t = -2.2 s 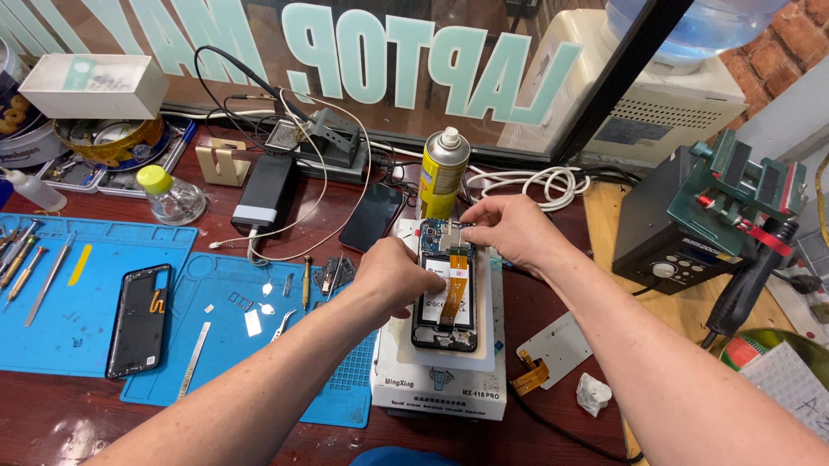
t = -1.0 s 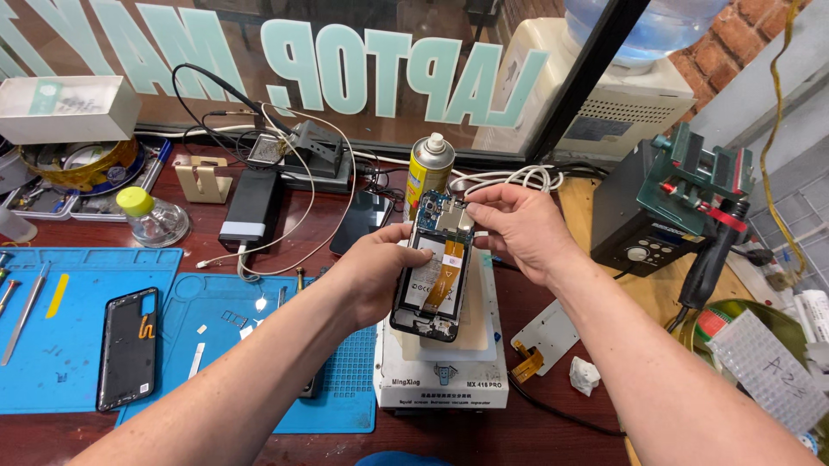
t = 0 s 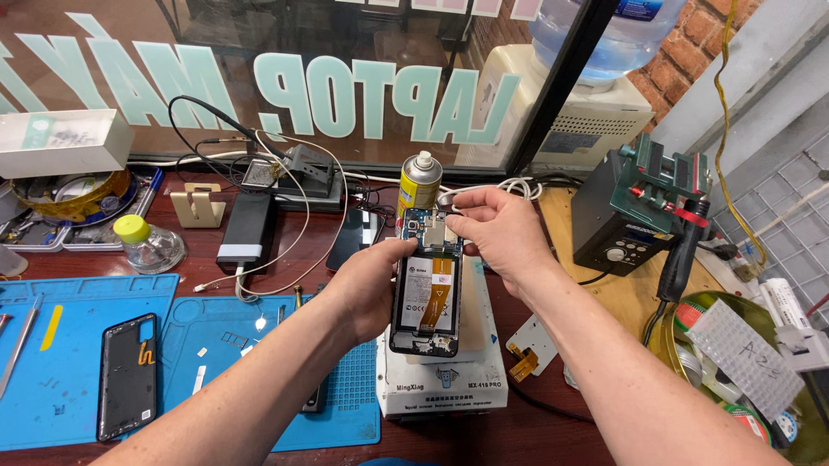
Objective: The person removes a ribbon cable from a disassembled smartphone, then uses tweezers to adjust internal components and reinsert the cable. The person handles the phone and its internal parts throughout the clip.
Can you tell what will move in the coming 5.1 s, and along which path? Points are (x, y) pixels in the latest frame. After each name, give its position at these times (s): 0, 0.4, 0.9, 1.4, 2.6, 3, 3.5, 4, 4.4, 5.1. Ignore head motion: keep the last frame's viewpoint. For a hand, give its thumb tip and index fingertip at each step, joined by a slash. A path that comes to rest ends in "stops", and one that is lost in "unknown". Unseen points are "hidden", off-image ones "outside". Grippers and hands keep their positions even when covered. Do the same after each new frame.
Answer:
left hand: (409, 241)/(427, 250) (415, 242)/(426, 245) (410, 236)/(421, 238) (413, 260)/(412, 243) (418, 244)/(417, 238) (412, 242)/(413, 236) (412, 248)/(409, 243) (413, 249)/(411, 236) (414, 249)/(413, 237) (421, 252)/(416, 237)
right hand: (449, 219)/(450, 205) (440, 226)/(438, 207) (435, 254)/(439, 210) (432, 268)/(438, 213) (430, 243)/(426, 226) (426, 242)/(424, 227) (424, 248)/(423, 230) (434, 246)/(429, 219) stops

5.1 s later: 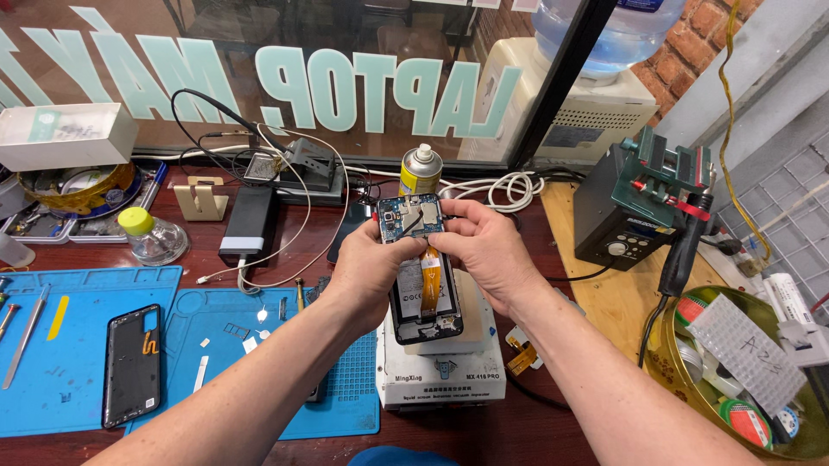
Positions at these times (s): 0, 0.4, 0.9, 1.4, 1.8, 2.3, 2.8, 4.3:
left hand: (424, 243)/(419, 228) (426, 244)/(420, 231) (424, 245)/(417, 238) (417, 245)/(416, 238) (420, 253)/(417, 238) (422, 260)/(421, 244) (396, 239)/(405, 235) (416, 250)/(414, 239)
right hand: (435, 236)/(432, 209) (434, 237)/(433, 214) (435, 240)/(434, 222) (431, 239)/(430, 222) (421, 240)/(425, 220) (421, 249)/(428, 226) (441, 222)/(435, 220) (439, 240)/(440, 223)

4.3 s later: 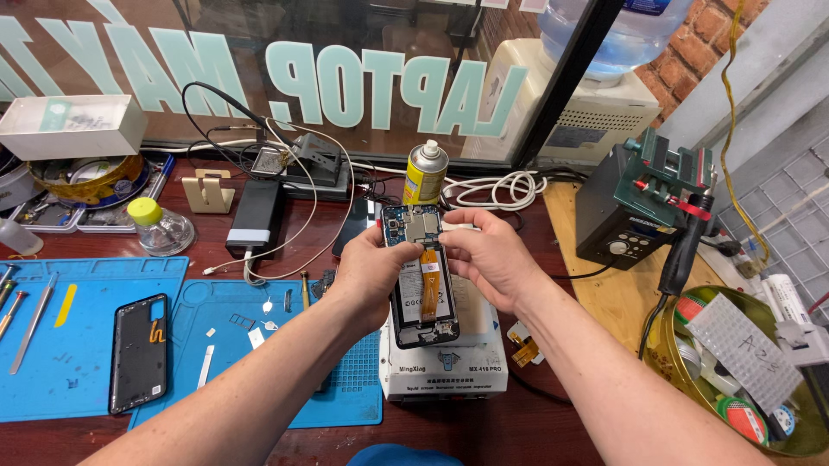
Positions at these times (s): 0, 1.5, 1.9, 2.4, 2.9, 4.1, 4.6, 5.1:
opened smartphone with exposed battery and orange ribbon cable: (420, 276) (441, 270) stops
left hand: (419, 245)/(417, 234) (417, 247)/(409, 245) (303, 260)/(296, 265) (283, 317)/(276, 314) (350, 274)/(345, 284) (357, 357)/(359, 359) (280, 374)/(278, 380) (333, 379)/(314, 374)
right hand: (442, 236)/(443, 219) (462, 253)/(467, 243) (425, 237)/(424, 239) (381, 249)/(382, 251) (379, 281)/(376, 271) (354, 348)/(344, 344) (368, 294)/(360, 286) (326, 361)/(323, 338)

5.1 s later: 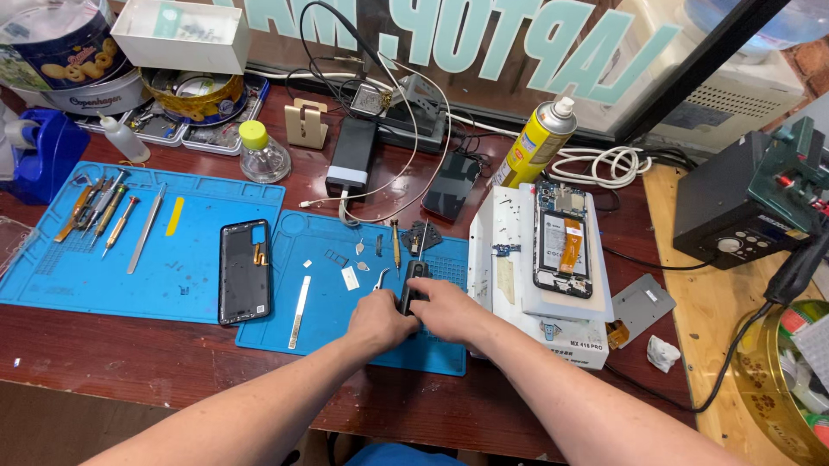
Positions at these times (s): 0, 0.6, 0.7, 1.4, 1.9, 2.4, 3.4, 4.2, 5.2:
small blue circuit board: (505, 249) (505, 249) (505, 249) (494, 233) (567, 206) (598, 242) (569, 280) (575, 283) (577, 282)
left hand: (415, 323)/(394, 315) (420, 293)/(400, 285) (440, 267)/(430, 272) (483, 239)/(474, 229) (548, 212)/(540, 206) (575, 246)/(570, 235) (542, 268)/(535, 254) (551, 287)/(543, 274) (556, 285)/(550, 276)
right hand: (415, 305)/(408, 283) (520, 205)/(512, 193) (568, 203)/(561, 191) (618, 225)/(607, 216) (592, 211)/(584, 204) (594, 231)/(584, 228) (581, 276)/(577, 273) (579, 283)/(577, 282) (578, 290)/(577, 285)

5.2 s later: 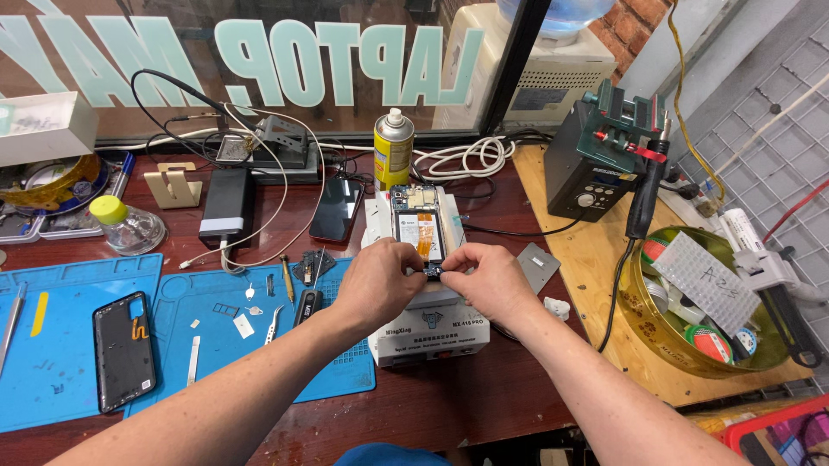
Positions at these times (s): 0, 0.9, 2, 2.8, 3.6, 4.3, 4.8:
right hand: (443, 278)/(445, 273) (442, 278)/(442, 251) (454, 258)/(471, 246) (447, 268)/(439, 261) (447, 279)/(439, 270) stops

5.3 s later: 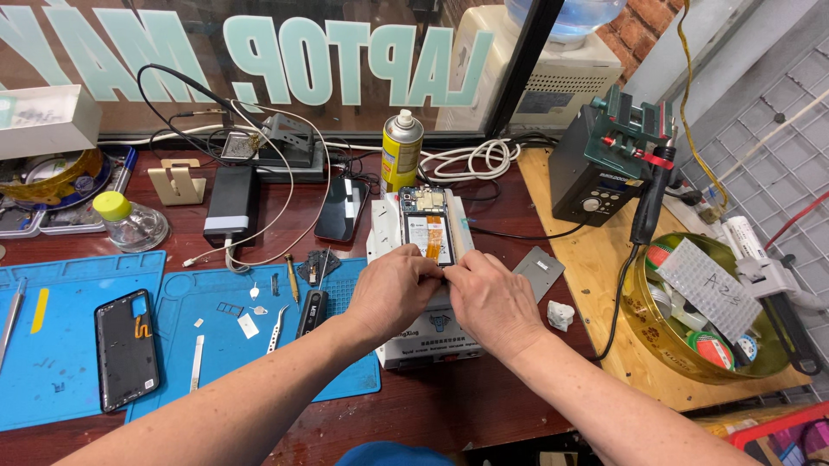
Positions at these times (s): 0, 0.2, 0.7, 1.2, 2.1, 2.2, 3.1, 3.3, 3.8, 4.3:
right hand: (454, 283)/(452, 277) (453, 280)/(449, 274) (455, 284)/(451, 270) (456, 282)/(451, 273) (461, 261)/(462, 261) (458, 256)/(463, 260) (447, 268)/(463, 269) (445, 268)/(463, 269) (450, 264)/(458, 269) (448, 267)/(466, 267)

